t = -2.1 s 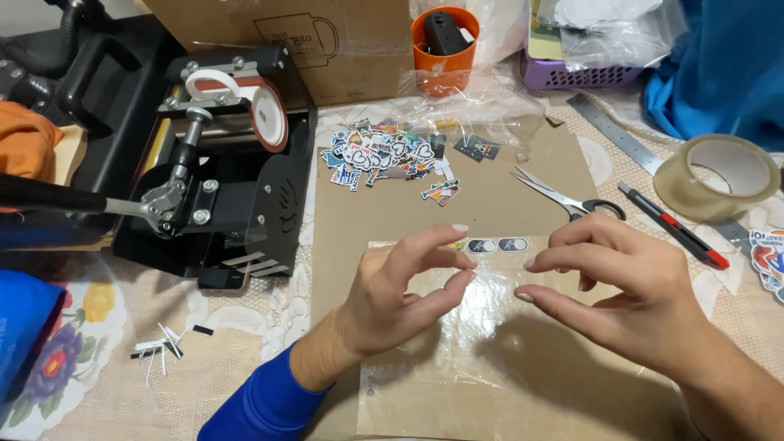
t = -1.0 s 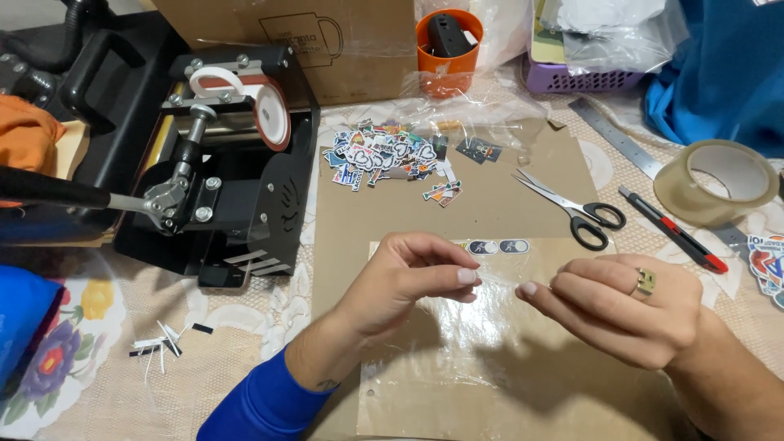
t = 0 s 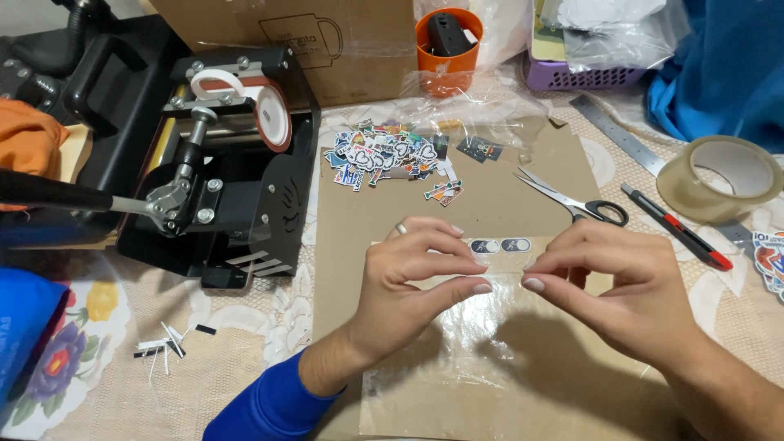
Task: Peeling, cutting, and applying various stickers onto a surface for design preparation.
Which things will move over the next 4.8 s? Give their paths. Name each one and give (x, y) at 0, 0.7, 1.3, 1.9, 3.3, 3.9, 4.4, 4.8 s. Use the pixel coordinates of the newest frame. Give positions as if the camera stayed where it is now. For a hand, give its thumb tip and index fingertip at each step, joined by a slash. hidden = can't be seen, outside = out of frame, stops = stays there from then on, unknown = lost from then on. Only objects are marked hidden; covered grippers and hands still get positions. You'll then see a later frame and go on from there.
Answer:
black-handled scissors: (571, 203) (571, 203) (571, 203) (566, 199) (525, 277) (512, 249) (521, 246) (522, 244)
strip of clear tape: (506, 279) (502, 273) (487, 254) (481, 249) (505, 238) (463, 196) (470, 197) (455, 192)
left hand: (488, 285)/(484, 274) (494, 279)/(493, 270) (477, 257)/(480, 257) (469, 257)/(470, 245) (493, 244)/(498, 234) (482, 229)/(482, 211) (477, 225)/(491, 204) (478, 230)/(479, 198)
right hand: (526, 279)/(528, 279) (515, 276)/(506, 278) (554, 239)/(554, 168) (595, 222)/(577, 223) (484, 312)/(502, 284) (493, 267)/(517, 258) (509, 256)/(536, 257) (509, 258)/(528, 257)

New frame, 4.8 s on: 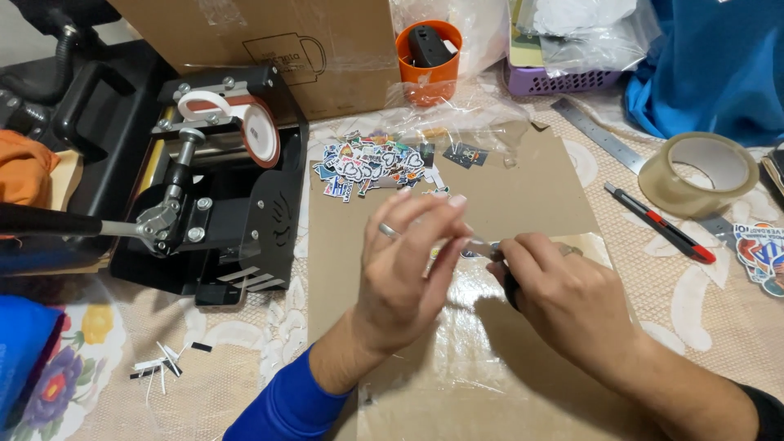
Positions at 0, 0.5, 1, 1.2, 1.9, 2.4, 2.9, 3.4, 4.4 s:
black-handled scissors: (488, 247) (544, 201) (560, 192) stops
strip of clear tape: (435, 198) (152, 197) (58, 236) (102, 237) (247, 242) (464, 305) (477, 300) (482, 287) hidden
black and white heart sticker: hidden hidden hidden (422, 154) (451, 213) (492, 294) (499, 291) (503, 288) (524, 258)
left hand: (460, 234)/(456, 204) (227, 220)/(135, 196) (159, 232)/(31, 217) (158, 237)/(13, 230) (306, 262)/(241, 246) (456, 338)/(464, 334) (470, 333)/(481, 325) (468, 314)/(488, 309) (514, 310)/(503, 232)
right hand: (495, 260)/(513, 258) (587, 232)/(568, 206) (422, 163)/(414, 156) (424, 171)/(419, 152) (469, 217)/(461, 217) (539, 319)/(518, 309) (547, 326)/(520, 311) (533, 345)/(527, 336) (533, 261)/(530, 230)

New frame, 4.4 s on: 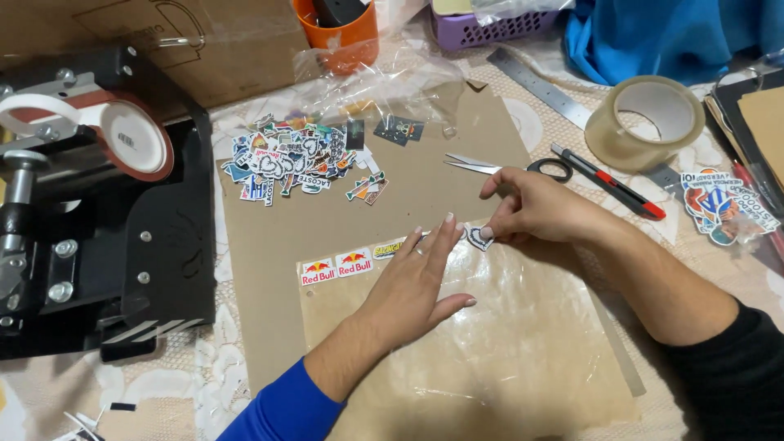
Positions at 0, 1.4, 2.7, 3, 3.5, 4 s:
black-handled scissors: (500, 170) (500, 170) (495, 213) (502, 233) (490, 224) (325, 378)
strip of clear tape: hidden hidden (437, 257) (442, 255) (430, 251) (373, 256)
black and white heart sticker: (479, 238) (484, 231) (427, 293) stops
left hand: (474, 299)/(452, 216) (471, 297)/(467, 225) (410, 282)/(431, 267) (410, 276)/(435, 251) (411, 265)/(410, 263) (339, 266)/(354, 256)
right hand: (488, 239)/(483, 203) (495, 224)/(490, 202) (470, 266)/(473, 201) (467, 262)/(479, 214) (457, 252)/(472, 196) (410, 356)/(410, 273)

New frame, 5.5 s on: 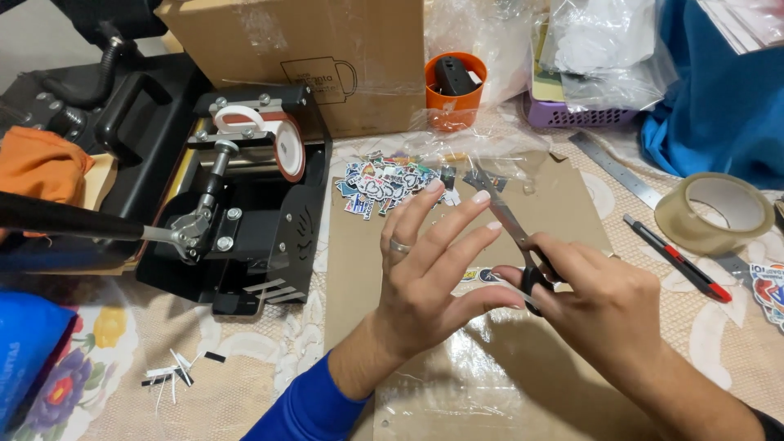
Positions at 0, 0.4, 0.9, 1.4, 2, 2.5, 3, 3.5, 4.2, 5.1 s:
black-handled scissors: (517, 233) (515, 232) (578, 218) (586, 218) stops
strip of clear tape: (505, 284) (521, 293) (305, 275) (276, 218) (211, 212) (282, 216) (516, 359) (518, 345) (490, 308) hidden
black and white heart sticker: hidden hidden hidden hidden (402, 167) (403, 170) (648, 389) (675, 367) (644, 355) (623, 236)
left hand: (522, 298)/(494, 228) (526, 299)/(494, 215) (296, 291)/(356, 161) (283, 220)/(284, 212) (202, 227)/(221, 170) (286, 230)/(267, 181) (533, 373)/(532, 347) (537, 347)/(508, 325) (523, 341)/(498, 299) (540, 367)/(536, 276)
right hand: (504, 268)/(532, 245) (543, 252)/(531, 236) (598, 236)/(597, 209) (419, 204)/(415, 207) (416, 185)/(412, 173) (438, 171)/(428, 160) (590, 352)/(564, 340) (592, 354)/(563, 346) (546, 367)/(552, 350) (597, 252)/(599, 249)

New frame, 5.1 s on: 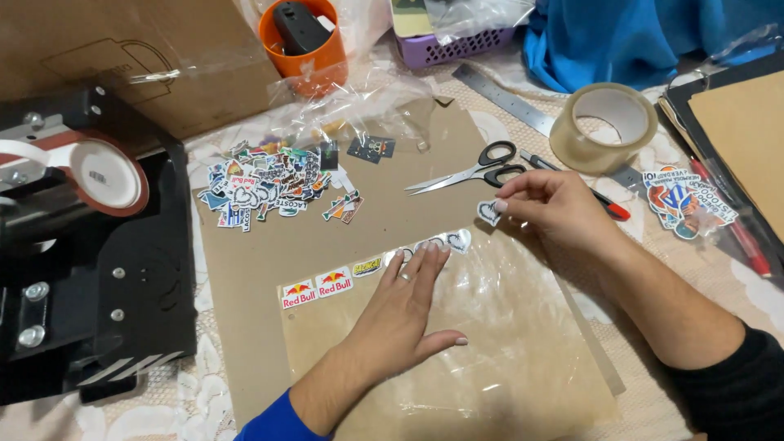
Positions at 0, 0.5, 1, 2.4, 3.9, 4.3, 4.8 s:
black-handled scissors: (472, 174) (472, 174) (472, 174) (458, 174) (438, 249) (359, 337) (353, 333)
strip of clear tape: hidden hidden hidden hidden (384, 280) (313, 273) (329, 274)
black and white heart sticker: (490, 212) (485, 234) (482, 234) (473, 238) stops
left hand: (465, 341)/(439, 249) (466, 339)/(440, 252) (468, 340)/(442, 252) (390, 290)/(399, 274) (362, 297)/(361, 297) (291, 308)/(308, 275) (307, 289)/(317, 276)
right hand: (495, 205)/(498, 200) (487, 227)/(500, 217) (490, 232)/(499, 217) (502, 183)/(481, 171) (417, 282)/(440, 262) (360, 372)/(386, 322) (358, 371)/(390, 332)

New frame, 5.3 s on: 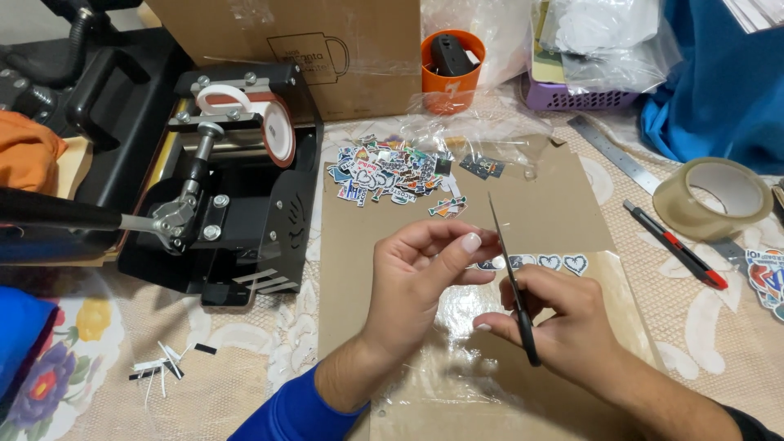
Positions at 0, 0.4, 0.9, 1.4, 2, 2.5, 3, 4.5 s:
black-handled scissors: (513, 282) (517, 259) (502, 256) (556, 211) stops
strip of clear tape: (494, 233) (459, 215) (479, 215) (175, 189) outside outside hidden (502, 306)
small white-backed sticker: hidden hidden hidden hidden (367, 172) (371, 171) (646, 207) (558, 346)
left hand: (474, 242)/(479, 236) (464, 243)/(446, 211) (469, 233)/(463, 217) (236, 227)/(161, 201) (53, 322)/outside (55, 316)/outside (230, 271)/(256, 275) (532, 345)/(510, 303)
right hand: (478, 323)/(514, 313) (483, 290)/(525, 290) (508, 264)/(533, 270) (585, 242)/(567, 209) (373, 184)/(366, 172) (375, 179)/(374, 173) (662, 215)/(675, 184) (589, 418)/(588, 401)

